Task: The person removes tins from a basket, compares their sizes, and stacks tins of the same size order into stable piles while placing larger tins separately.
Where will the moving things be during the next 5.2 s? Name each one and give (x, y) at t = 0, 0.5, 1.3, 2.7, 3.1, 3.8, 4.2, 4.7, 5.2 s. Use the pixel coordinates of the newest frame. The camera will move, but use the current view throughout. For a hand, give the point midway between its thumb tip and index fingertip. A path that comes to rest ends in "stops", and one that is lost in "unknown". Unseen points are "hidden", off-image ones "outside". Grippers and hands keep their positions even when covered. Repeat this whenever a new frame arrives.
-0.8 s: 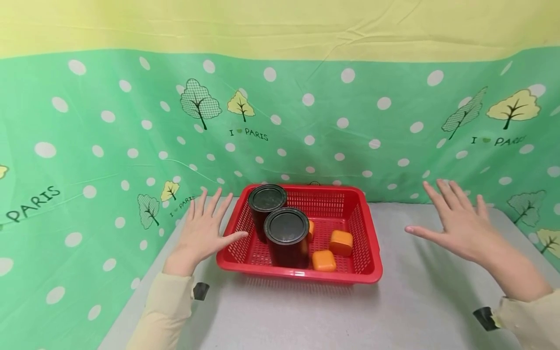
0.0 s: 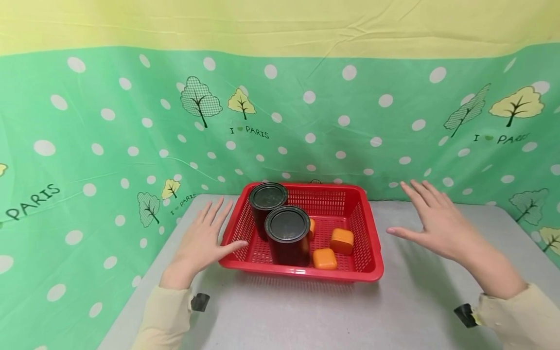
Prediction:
large black round tin: (288, 236) (288, 236) (288, 236) (289, 237) (289, 237) (293, 232) (306, 223) (359, 195) (428, 192)
left hand: (234, 223) (233, 229) (228, 240) stops
right hand: (395, 207) (378, 211) (341, 212) (293, 225) (292, 227) (299, 220) (318, 204) (382, 179) (461, 180)

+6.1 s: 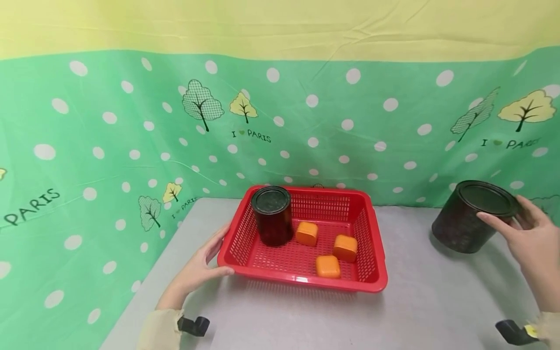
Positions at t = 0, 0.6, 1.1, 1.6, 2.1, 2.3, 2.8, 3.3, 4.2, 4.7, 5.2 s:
large black round tin: (473, 216) (469, 222) (468, 224) stops
right hand: (506, 205) (500, 214) (498, 217) (515, 211) (470, 189) (439, 180) (353, 162) (297, 161) (275, 194) (276, 201) (277, 192)

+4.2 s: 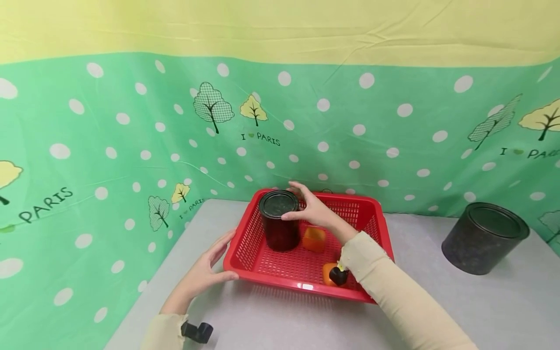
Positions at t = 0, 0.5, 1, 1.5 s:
black round tin: (281, 221) (282, 220) (282, 217) (302, 193)
right hand: (284, 198) (284, 205) (285, 196) (312, 175)

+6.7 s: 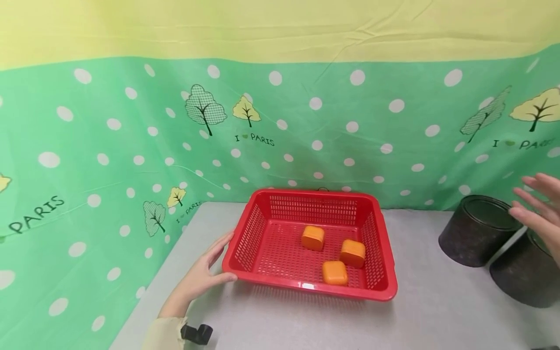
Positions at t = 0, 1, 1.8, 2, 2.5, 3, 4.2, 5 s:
small orange square tin: (312, 238) (312, 238) (312, 238) (312, 238) (312, 238) (314, 238) (303, 226) (352, 205)
right hand: (523, 191) (335, 160) (300, 218) (302, 228) (302, 228) (306, 232) (302, 224) (354, 205)

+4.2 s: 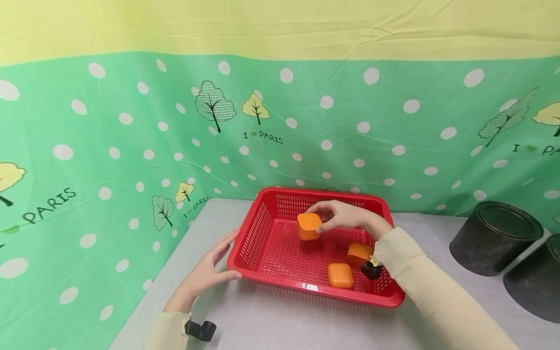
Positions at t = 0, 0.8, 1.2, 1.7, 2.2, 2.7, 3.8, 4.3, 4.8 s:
small orange square tin: (309, 227) (361, 208) (408, 219) (430, 246) (429, 261) (434, 257) stops
right hand: (308, 224) (363, 207) (412, 219) (435, 248) (432, 260) (435, 253) (383, 201) (335, 193) (307, 215)

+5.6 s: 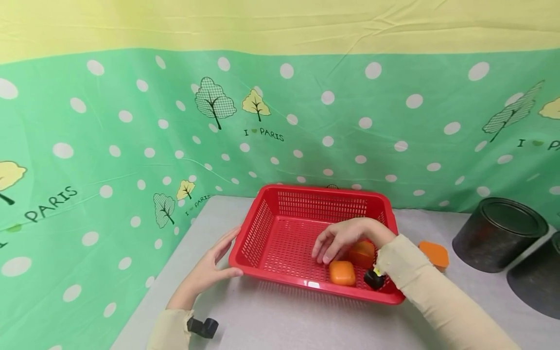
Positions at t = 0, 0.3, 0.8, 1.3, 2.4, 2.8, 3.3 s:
small orange square tin: (342, 273) (341, 274) (356, 274) (356, 274) (356, 279) (364, 279) (347, 272)
right hand: (317, 261) (319, 264) (328, 270) (342, 259) (349, 279) (347, 280) (339, 273)

